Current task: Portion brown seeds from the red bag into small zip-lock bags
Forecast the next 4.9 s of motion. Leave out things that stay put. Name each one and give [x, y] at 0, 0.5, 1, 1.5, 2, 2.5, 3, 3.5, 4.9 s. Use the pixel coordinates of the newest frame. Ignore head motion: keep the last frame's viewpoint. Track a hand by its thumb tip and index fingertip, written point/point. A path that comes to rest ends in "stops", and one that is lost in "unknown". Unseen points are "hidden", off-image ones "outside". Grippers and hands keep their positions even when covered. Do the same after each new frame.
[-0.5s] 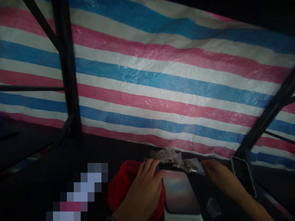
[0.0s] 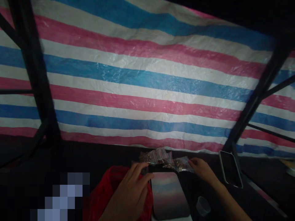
small clear zip-lock bag: [183, 164] [186, 163] [147, 177] [152, 181] [160, 194] [159, 189] [159, 188] [158, 188] [124, 181]
left hand: [139, 185]/[154, 177] [154, 198]/[168, 188] [152, 183]/[148, 160] [156, 181]/[157, 167] [164, 181]/[163, 188] [162, 184]/[160, 194] [155, 179]/[153, 189] [154, 179]/[151, 195] [103, 189]/[119, 174]
right hand: [187, 160]/[188, 162] [189, 154]/[189, 158] [148, 172]/[152, 174] [160, 177]/[157, 169] [164, 172]/[165, 184] [165, 173]/[164, 181] [154, 186]/[156, 191] [159, 172]/[164, 186] [131, 179]/[125, 161]

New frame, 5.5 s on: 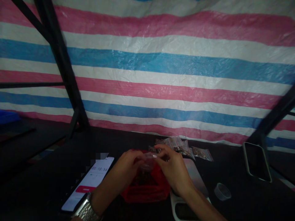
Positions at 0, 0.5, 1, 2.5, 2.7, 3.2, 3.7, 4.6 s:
small clear zip-lock bag: [148, 161] [170, 142] [212, 171] stops
small clear zip-lock bag: [202, 153] [202, 153] [202, 152] [161, 153] [155, 150] [152, 157] [145, 160] hidden
left hand: [143, 160]/[149, 164] [143, 146]/[145, 141] [143, 143]/[144, 140] [159, 147]/[158, 158] [148, 142]/[147, 153] [126, 173]/[137, 157] [128, 166]/[138, 150] [146, 146]/[149, 143]
right hand: [155, 156]/[152, 147] [180, 139]/[178, 134] [209, 148]/[211, 145] [167, 147]/[167, 145] [162, 147]/[161, 146] [152, 161]/[151, 150] [151, 159]/[146, 150] unknown

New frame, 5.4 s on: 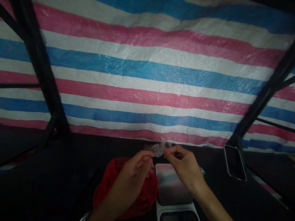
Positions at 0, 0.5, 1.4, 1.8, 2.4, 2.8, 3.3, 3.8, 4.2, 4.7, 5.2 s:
small clear zip-lock bag: [168, 150] [151, 162] [153, 167] [149, 164] [137, 170] [132, 170] [132, 166] [135, 164] [134, 166] [193, 157] [193, 169]
left hand: [152, 157]/[154, 158] [152, 157]/[151, 167] [157, 161]/[154, 171] [145, 158]/[140, 165] [117, 174]/[120, 174] [109, 183]/[126, 164] [125, 163]/[131, 168] [128, 161]/[133, 168] [130, 159]/[136, 163] [127, 154]/[131, 152] [129, 154]/[133, 154]
right hand: [165, 148]/[164, 154] [148, 163]/[151, 172] [152, 167]/[154, 159] [158, 158]/[159, 155] [139, 170]/[141, 163] [136, 172]/[134, 158] [137, 166]/[133, 156] [143, 165]/[140, 154] [142, 165]/[140, 157] [196, 158]/[195, 151] [194, 174]/[190, 169]

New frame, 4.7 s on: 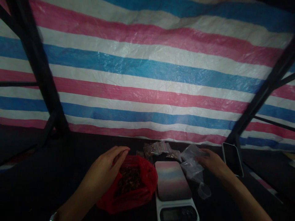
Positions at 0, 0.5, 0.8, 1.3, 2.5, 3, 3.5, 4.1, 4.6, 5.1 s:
small clear zip-lock bag: [192, 154] [192, 166] [193, 165] hidden [195, 169] [195, 169] hidden hidden hidden hidden
small clear zip-lock bag: hidden hidden hidden [153, 148] [128, 150] [152, 161] [190, 166] stops
small clear zip-lock bag: [173, 155] [173, 155] [173, 155] [173, 155] [173, 155] [173, 155] [173, 155] [171, 154] [156, 150] [153, 155]
left hand: [127, 152]/[131, 150] [129, 152]/[133, 152] [130, 153]/[134, 154] [141, 148]/[145, 154] [138, 149]/[135, 143] [156, 170]/[154, 158] [141, 153]/[138, 148] [138, 156]/[142, 153] [155, 156]/[157, 161] [155, 157]/[154, 167]
right hand: [195, 155]/[194, 149] [193, 171]/[189, 166] [194, 166]/[190, 165] [164, 152]/[157, 146] [156, 158]/[150, 154] [163, 153]/[161, 155] [191, 159]/[187, 156] [173, 150]/[175, 146] [160, 153]/[159, 151] [154, 163]/[151, 148]

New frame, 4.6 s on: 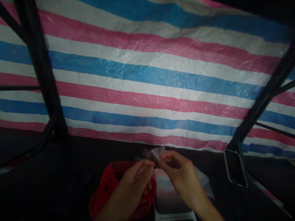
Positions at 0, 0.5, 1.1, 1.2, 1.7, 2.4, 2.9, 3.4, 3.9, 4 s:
small clear zip-lock bag: [155, 157] [152, 163] [140, 164] [137, 167] [130, 169] [136, 170] [145, 160] [193, 174] stops
small clear zip-lock bag: hidden hidden [165, 157] [165, 157] [165, 157] [165, 157] [165, 157] [165, 157] [163, 156] [158, 155]
left hand: [154, 165]/[156, 170] [154, 165]/[153, 175] [135, 160]/[136, 170] [133, 167]/[131, 177] [109, 189]/[124, 169] [128, 165]/[135, 168] [127, 161]/[132, 158] [125, 159]/[129, 157] [130, 161]/[138, 164] [132, 162]/[140, 165]
right hand: [159, 161]/[159, 158] [153, 171]/[151, 154] [145, 160]/[144, 163] [140, 166]/[145, 164] [133, 175]/[136, 161] [136, 172]/[138, 159] [147, 162]/[151, 152] unknown

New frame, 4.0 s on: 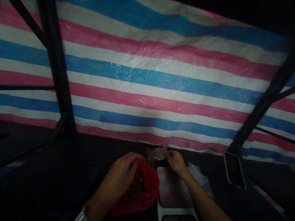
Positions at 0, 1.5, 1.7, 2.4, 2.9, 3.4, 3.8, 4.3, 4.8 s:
small clear zip-lock bag: [161, 153] [143, 167] [142, 167] [135, 165] [142, 163] [192, 168] [191, 170] [196, 169] [196, 169]
small clear zip-lock bag: hidden [165, 156] [165, 156] [165, 156] [165, 156] [165, 156] [165, 156] [165, 156] [157, 162]
left hand: [139, 158]/[146, 161] [138, 163]/[136, 173] [125, 167]/[128, 170] [128, 166]/[135, 163] [132, 159]/[137, 162] [132, 154]/[134, 151] [135, 154]/[138, 153] [141, 157]/[147, 158] [158, 165]/[158, 169]
right hand: [162, 151]/[164, 148] [152, 162]/[153, 160] [147, 164]/[152, 155] [144, 161]/[144, 153] [148, 159]/[149, 151] [198, 164]/[196, 156] [197, 172]/[192, 170] [166, 154]/[168, 151] [154, 168]/[152, 173]

